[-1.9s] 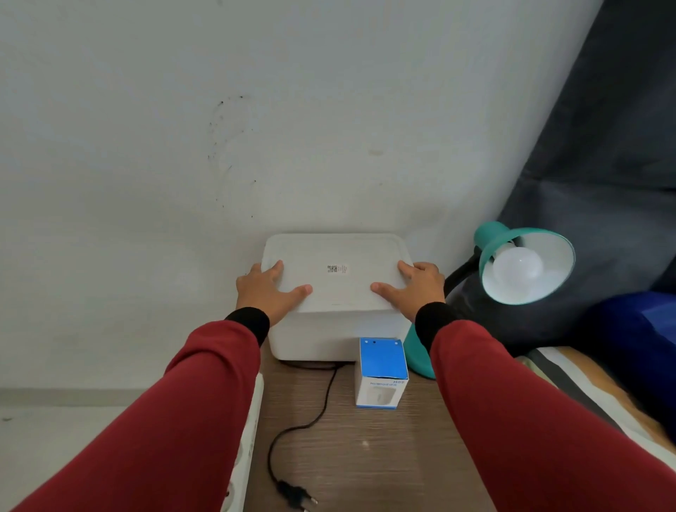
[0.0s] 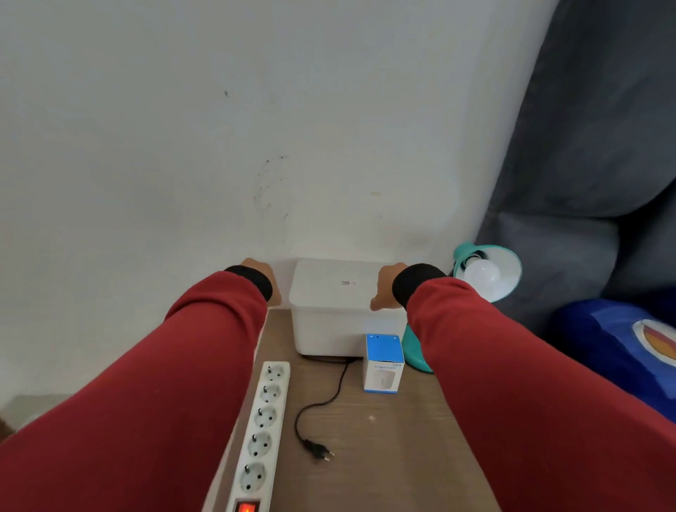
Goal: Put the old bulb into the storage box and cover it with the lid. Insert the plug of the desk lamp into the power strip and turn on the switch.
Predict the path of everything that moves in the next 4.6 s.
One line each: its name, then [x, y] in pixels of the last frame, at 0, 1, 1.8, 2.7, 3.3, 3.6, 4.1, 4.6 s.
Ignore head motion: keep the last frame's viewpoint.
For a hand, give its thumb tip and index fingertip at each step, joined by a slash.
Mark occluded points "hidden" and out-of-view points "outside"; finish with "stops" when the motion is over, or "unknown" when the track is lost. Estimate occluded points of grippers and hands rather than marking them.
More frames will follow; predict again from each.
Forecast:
black lamp plug with cord: [317, 450] hidden [282, 410] [261, 413] stops
left hand: [266, 296]/[255, 292] [256, 439]/[253, 419] [251, 442]/[248, 421] [252, 440]/[248, 419] [252, 440]/[248, 419] [253, 441]/[249, 419] [243, 436]/[231, 426] [269, 403]/[261, 389]
right hand: [372, 304]/[385, 292] [295, 448]/[297, 419] [279, 400]/[280, 382] [257, 406]/[257, 399] [261, 412]/[261, 405] [263, 415]/[258, 408] [294, 415]/[290, 394] [337, 390]/[343, 380]

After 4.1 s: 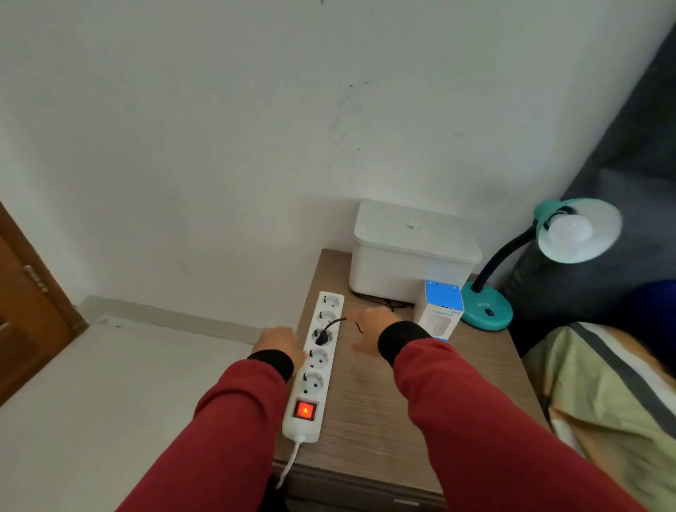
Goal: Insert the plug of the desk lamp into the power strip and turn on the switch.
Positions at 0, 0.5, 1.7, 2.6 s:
left hand: [305, 346]/[292, 338] [334, 320]/[326, 309] [486, 316]/[480, 297] [471, 315]/[475, 304]
right hand: [355, 336]/[350, 319] [401, 320]/[405, 314] [492, 335]/[494, 319] [495, 328]/[490, 316]

